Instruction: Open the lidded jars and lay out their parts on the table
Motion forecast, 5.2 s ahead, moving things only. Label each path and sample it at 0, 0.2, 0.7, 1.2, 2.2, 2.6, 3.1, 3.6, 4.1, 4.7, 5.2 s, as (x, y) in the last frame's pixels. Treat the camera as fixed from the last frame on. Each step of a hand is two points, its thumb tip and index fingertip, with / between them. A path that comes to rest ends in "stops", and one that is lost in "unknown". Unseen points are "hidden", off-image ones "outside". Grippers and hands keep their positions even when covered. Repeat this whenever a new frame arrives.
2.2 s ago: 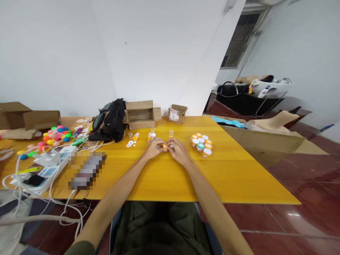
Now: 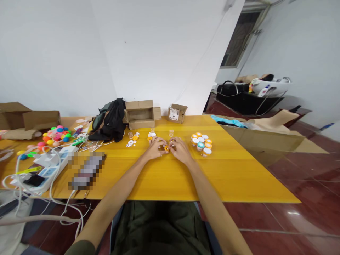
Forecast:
left hand: (167, 153)/(168, 148) (167, 153)/(169, 148) (161, 151)/(168, 149) (162, 152)/(170, 148) (159, 153)/(160, 152) (161, 152)/(160, 152) (160, 148)/(160, 149) (159, 149)/(161, 149) (158, 148)/(162, 148) (157, 149)/(163, 146) (164, 146)/(166, 148)
right hand: (169, 147)/(167, 149) (169, 147)/(167, 149) (170, 147)/(167, 148) (171, 146)/(168, 148) (172, 145)/(168, 146) (172, 145)/(169, 146) (171, 145)/(168, 147) (172, 145)/(169, 145) (174, 142)/(170, 139) (172, 144)/(169, 145) (170, 145)/(167, 147)

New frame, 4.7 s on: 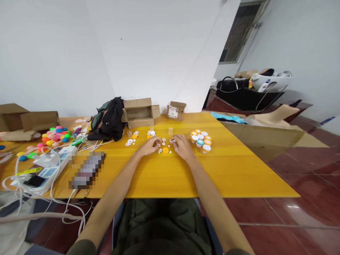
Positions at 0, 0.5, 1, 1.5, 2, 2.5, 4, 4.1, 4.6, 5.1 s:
left hand: (157, 147)/(162, 144) (163, 144)/(166, 146) (166, 143)/(166, 144) (163, 144)/(164, 146) (166, 144)/(169, 146) (164, 143)/(167, 144) (145, 133)/(147, 132) (147, 134)/(150, 133) (144, 137)/(148, 133) (148, 138)/(151, 133)
right hand: (172, 142)/(168, 143) (169, 143)/(166, 145) (164, 144)/(163, 145) (168, 141)/(166, 141) (169, 140)/(167, 139) (168, 141)/(166, 141) (165, 142)/(163, 143) stops

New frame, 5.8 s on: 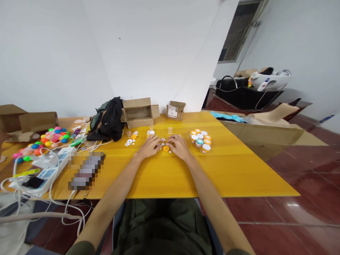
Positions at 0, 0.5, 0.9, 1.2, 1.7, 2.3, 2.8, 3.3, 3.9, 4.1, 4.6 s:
orange jar lid ring: (166, 149) (166, 149) (166, 149) (166, 149) (166, 147) hidden hidden hidden hidden hidden (165, 135)
small white lid parts: (163, 143) (163, 143) (163, 143) (164, 143) (168, 145) hidden hidden hidden hidden hidden (165, 132)
bunch of lidded jars: (200, 140) (200, 140) (200, 140) (200, 140) (200, 140) (200, 140) (200, 140) (200, 140) (202, 141) (202, 144) (213, 154)
left hand: (159, 146)/(163, 144) (161, 144)/(164, 145) (161, 143)/(165, 144) (162, 144)/(166, 143) (167, 149)/(169, 141) (176, 149)/(175, 137) (173, 138)/(174, 131) (172, 133)/(172, 132) (173, 130)/(171, 127) (173, 131)/(172, 127) (180, 149)/(183, 144)
right hand: (166, 144)/(165, 145) (169, 144)/(166, 145) (165, 146)/(165, 141) (165, 150)/(164, 142) (172, 140)/(169, 141) (177, 134)/(173, 135) (173, 125)/(169, 130) (171, 137)/(169, 132) (182, 133)/(186, 132) (186, 138)/(188, 137) (200, 148)/(198, 145)

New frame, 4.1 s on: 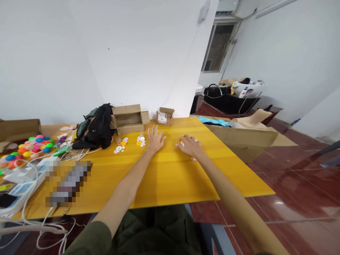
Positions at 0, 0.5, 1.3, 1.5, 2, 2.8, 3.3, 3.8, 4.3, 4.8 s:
bunch of lidded jars: (190, 149) (200, 158) (203, 161) stops
small clear jar: hidden hidden (190, 153) (181, 153) (151, 160) (151, 160) (149, 158) (150, 158) (152, 156) (157, 155)
orange and white jar lid: hidden hidden (189, 150) (180, 150) (151, 156) (148, 157) (146, 156) (145, 156) (142, 154) (138, 153)
left hand: (164, 137)/(163, 133) (170, 155)/(172, 150) (163, 168)/(166, 164) (160, 165)/(164, 159) (152, 158)/(154, 154) (148, 153)/(148, 159) (146, 151)/(145, 158) (147, 150)/(145, 160) (141, 146)/(140, 156) (137, 144)/(136, 156)
right hand: (175, 144)/(177, 143) (188, 153)/(187, 150) (189, 153)/(188, 151) (178, 152)/(177, 150) (153, 161)/(149, 157) (150, 161)/(148, 159) (149, 159)/(147, 160) (151, 160)/(147, 158) (152, 158)/(150, 155) (154, 157)/(154, 156)

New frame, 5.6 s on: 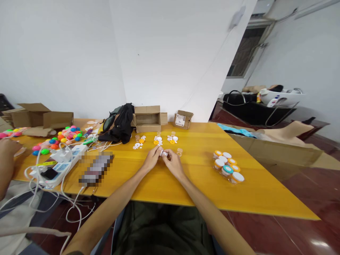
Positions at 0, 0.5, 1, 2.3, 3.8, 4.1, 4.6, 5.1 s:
left hand: (162, 147)/(162, 155) (165, 149)/(162, 158) (164, 149)/(163, 153) (167, 158)/(169, 157) (168, 155)/(167, 152) stops
right hand: (162, 154)/(161, 155) (163, 156)/(161, 157) (166, 155)/(163, 154) (166, 159)/(164, 155) (166, 152)/(167, 160) stops

